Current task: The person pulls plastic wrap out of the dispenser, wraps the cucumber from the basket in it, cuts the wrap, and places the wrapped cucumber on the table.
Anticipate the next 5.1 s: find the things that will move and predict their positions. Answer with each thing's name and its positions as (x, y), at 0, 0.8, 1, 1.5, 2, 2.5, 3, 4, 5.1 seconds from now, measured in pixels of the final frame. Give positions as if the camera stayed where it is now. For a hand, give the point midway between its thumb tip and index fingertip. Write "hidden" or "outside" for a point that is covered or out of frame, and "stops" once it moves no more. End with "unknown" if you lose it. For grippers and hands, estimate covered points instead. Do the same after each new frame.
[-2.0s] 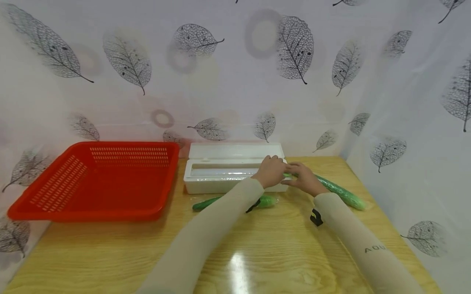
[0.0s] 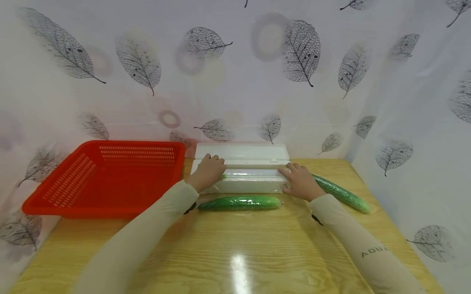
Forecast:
green cucumber: (240, 203) (240, 203) (240, 203) (240, 203) (240, 203) (240, 203) (240, 203) (242, 216) (242, 221)
small green slide cutter: (224, 176) (217, 177) (216, 178) hidden hidden hidden hidden (194, 177) (194, 177)
clear plastic wrap sheet: (240, 196) (240, 196) (240, 196) (240, 196) (240, 196) (240, 196) (240, 196) (244, 205) (245, 211)
left hand: (222, 176) (216, 178) (216, 175) (218, 176) (204, 175) (197, 174) (212, 178) (231, 212) (233, 220)
right hand: (281, 177) (281, 178) (281, 177) (280, 178) (279, 178) (279, 178) (280, 177) (283, 182) (267, 225)

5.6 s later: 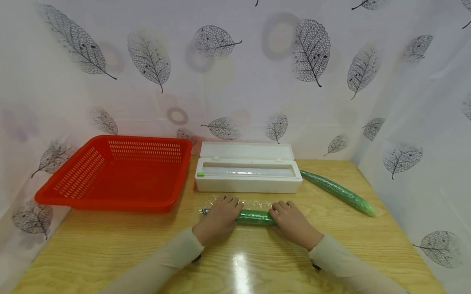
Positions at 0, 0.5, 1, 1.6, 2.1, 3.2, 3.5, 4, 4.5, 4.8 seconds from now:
green cucumber: (247, 217) (248, 215) (248, 212) (247, 218) (247, 214) (246, 207) (246, 205) (245, 207) (247, 214) (247, 212)
left hand: (238, 211) (237, 211) (235, 210) (233, 221) (234, 218) (233, 208) (234, 205) (232, 207) (232, 213) (234, 213)
right hand: (271, 222) (269, 217) (271, 213) (271, 220) (266, 214) (265, 210) (265, 208) (268, 208) (275, 217) (281, 216)

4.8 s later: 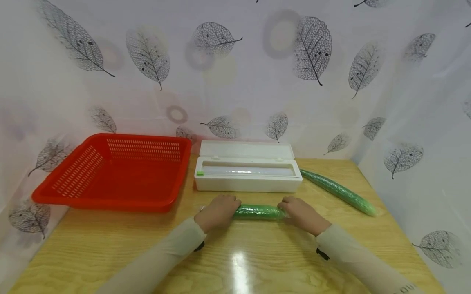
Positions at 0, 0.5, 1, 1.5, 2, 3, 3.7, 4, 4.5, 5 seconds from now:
left hand: (234, 212) (233, 209) (236, 207) (234, 206) (235, 205) (237, 205) (236, 205) (217, 202) (206, 205) (208, 202)
right hand: (280, 216) (281, 213) (281, 213) (280, 208) (279, 206) (278, 205) (255, 205) stops

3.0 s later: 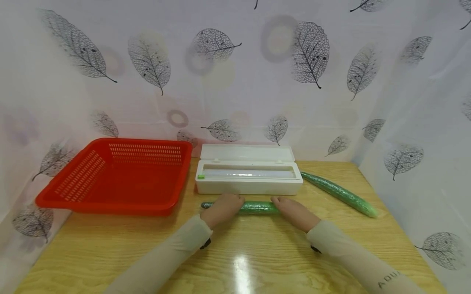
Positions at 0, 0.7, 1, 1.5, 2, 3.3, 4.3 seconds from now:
left hand: (238, 207) (236, 207) (218, 205) (207, 208) (208, 205) (217, 207) (219, 214)
right hand: (279, 207) (256, 207) (255, 207) (256, 208) (256, 208) (264, 206) (265, 209)

